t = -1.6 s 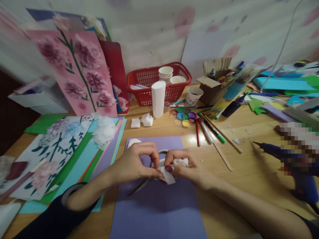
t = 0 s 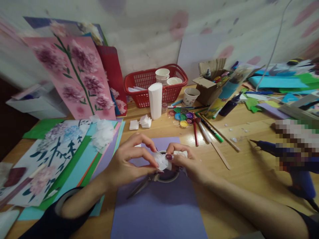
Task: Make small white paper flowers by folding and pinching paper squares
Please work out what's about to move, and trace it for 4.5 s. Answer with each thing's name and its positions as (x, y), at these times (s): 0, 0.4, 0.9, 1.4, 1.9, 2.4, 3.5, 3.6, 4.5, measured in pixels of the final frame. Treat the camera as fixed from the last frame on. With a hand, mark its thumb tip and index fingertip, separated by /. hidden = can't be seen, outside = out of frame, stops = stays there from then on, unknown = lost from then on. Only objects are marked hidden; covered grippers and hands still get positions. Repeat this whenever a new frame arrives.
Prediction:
bunch of white tissue paper squares: (177, 155) (177, 154) (174, 152) (175, 162) (175, 162) (174, 155) (179, 150) (182, 150) (178, 164)
white tissue paper square: (161, 161) (163, 159) (151, 166) (159, 183) (158, 175) (119, 134) hidden hidden hidden
left hand: (161, 167)/(158, 165) (157, 162)/(160, 164) (149, 164)/(149, 165) (156, 180)/(158, 184) (159, 166)/(159, 170) (123, 132)/(121, 131) (154, 154)/(156, 155) (151, 153)/(152, 155) (156, 157)/(158, 160)
right hand: (167, 157)/(169, 160) (169, 154)/(171, 157) (171, 148)/(172, 151) (162, 166)/(167, 169) (161, 165)/(164, 169) (163, 154)/(166, 160) (165, 147)/(170, 154) (166, 147)/(174, 155) (163, 161)/(164, 169)

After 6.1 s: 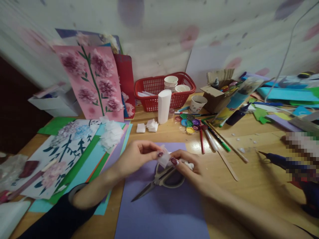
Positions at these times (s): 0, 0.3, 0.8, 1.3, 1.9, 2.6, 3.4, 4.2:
bunch of white tissue paper squares: (188, 165) (188, 167) (195, 163) (187, 164) (180, 162) (182, 163) (183, 161) (180, 167)
small folded white tissue piece: hidden hidden (171, 160) (160, 146) (166, 155) (162, 150) (161, 156) (167, 167)
left hand: (163, 153)/(163, 152) (120, 129)/(119, 126) (170, 155)/(169, 161) (162, 149)/(157, 146) (159, 158)/(167, 150) (158, 150)/(154, 143) (166, 159)/(157, 153) (173, 178)/(168, 163)
right hand: (173, 160)/(168, 165) (179, 150)/(177, 160) (189, 147)/(187, 158) (177, 149)/(178, 149) (175, 144)/(168, 147) (176, 160)/(171, 151) (170, 157)/(168, 157) (168, 168)/(170, 174)

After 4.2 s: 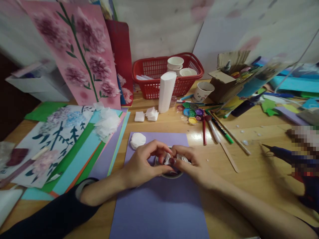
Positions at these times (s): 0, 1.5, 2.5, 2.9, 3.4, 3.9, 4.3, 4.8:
bunch of white tissue paper squares: (182, 159) (187, 149) (186, 154) (187, 154) (186, 151) (185, 153) (190, 150) (186, 156)
small folded white tissue piece: (168, 159) (170, 143) (168, 146) (167, 146) (166, 141) (165, 143) (153, 133) (167, 145)
left hand: (173, 170)/(169, 154) (147, 138)/(154, 138) (165, 152)/(170, 149) (159, 141)/(162, 140) (150, 138)/(158, 141) (163, 146)/(160, 138) (154, 135)/(149, 127) (161, 152)/(172, 148)
right hand: (169, 161)/(171, 166) (179, 151)/(181, 153) (171, 152)/(171, 156) (173, 152)/(176, 157) (174, 148)/(179, 156) (172, 151)/(178, 158) (177, 144)/(182, 151) (171, 153)/(170, 159)

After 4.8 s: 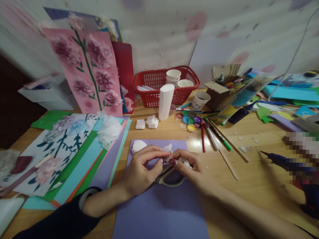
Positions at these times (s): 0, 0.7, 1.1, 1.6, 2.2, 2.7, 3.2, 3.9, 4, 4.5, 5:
bunch of white tissue paper squares: (185, 163) (185, 161) (184, 161) (186, 159) (189, 159) (188, 172) (186, 162) (186, 165) (186, 165) (185, 161) (184, 165)
small folded white tissue piece: (167, 152) (168, 153) (168, 152) (164, 149) (145, 132) (144, 129) hidden hidden hidden hidden hidden
left hand: (161, 159)/(171, 155) (162, 159)/(169, 152) (166, 161)/(169, 151) (156, 149)/(157, 145) (142, 136)/(144, 135) (145, 132)/(148, 129) (148, 134)/(149, 132) (176, 158)/(179, 160) (173, 155)/(176, 158) (186, 173)/(189, 175) (183, 169)/(176, 173)
right hand: (171, 160)/(170, 166) (172, 159)/(173, 164) (172, 159)/(172, 165) (175, 158)/(176, 163) (178, 155)/(177, 157) (170, 157)/(169, 160) (179, 140)/(171, 145) (182, 139)/(173, 144) (181, 138)/(171, 143) (179, 141)/(171, 144) (182, 146)/(170, 146)

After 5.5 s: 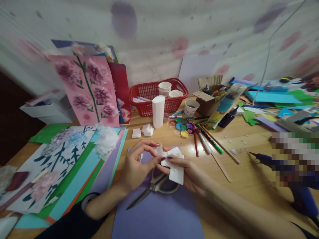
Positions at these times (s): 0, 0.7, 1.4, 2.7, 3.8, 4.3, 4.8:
bunch of white tissue paper squares: (175, 166) (181, 163) (184, 161) (184, 162) stops
small folded white tissue piece: (159, 151) (161, 160) (164, 156) (165, 159) (163, 161) (162, 160) (164, 158)
left hand: (161, 154)/(155, 157) (167, 157)/(158, 152) (160, 157)/(164, 157) (162, 162)/(158, 164) (158, 160)/(150, 159) (160, 158)/(161, 154) (163, 159)/(162, 161)
right hand: (167, 160)/(165, 148) (159, 173)/(168, 166) (169, 158)/(169, 169) (170, 158)/(170, 167) (168, 160)/(170, 170) (167, 160)/(168, 170) (167, 159)/(166, 168)

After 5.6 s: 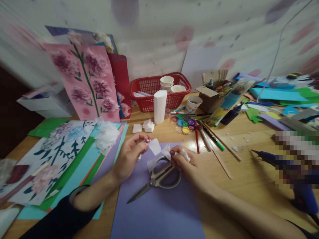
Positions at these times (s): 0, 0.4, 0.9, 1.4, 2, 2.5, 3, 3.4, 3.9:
bunch of white tissue paper squares: (184, 155) (178, 163) (184, 157) (185, 158) (179, 154) (181, 154) (181, 155) (180, 158) (180, 160)
small folded white tissue piece: (155, 147) (159, 156) (148, 164) hidden hidden hidden hidden hidden hidden
left hand: (148, 140)/(147, 142) (166, 153)/(162, 152) (152, 162)/(151, 165) (121, 129)/(123, 125) (175, 169)/(176, 171) (162, 157)/(159, 161) (160, 156)/(160, 144) (162, 154)/(164, 144) (160, 151)/(160, 152)
right hand: (172, 152)/(173, 162) (165, 162)/(163, 167) (170, 152)/(170, 152) (173, 144)/(175, 149) (176, 139)/(171, 144) (167, 154)/(166, 158) (167, 155)/(169, 163) (166, 162)/(165, 162) (168, 153)/(167, 165)

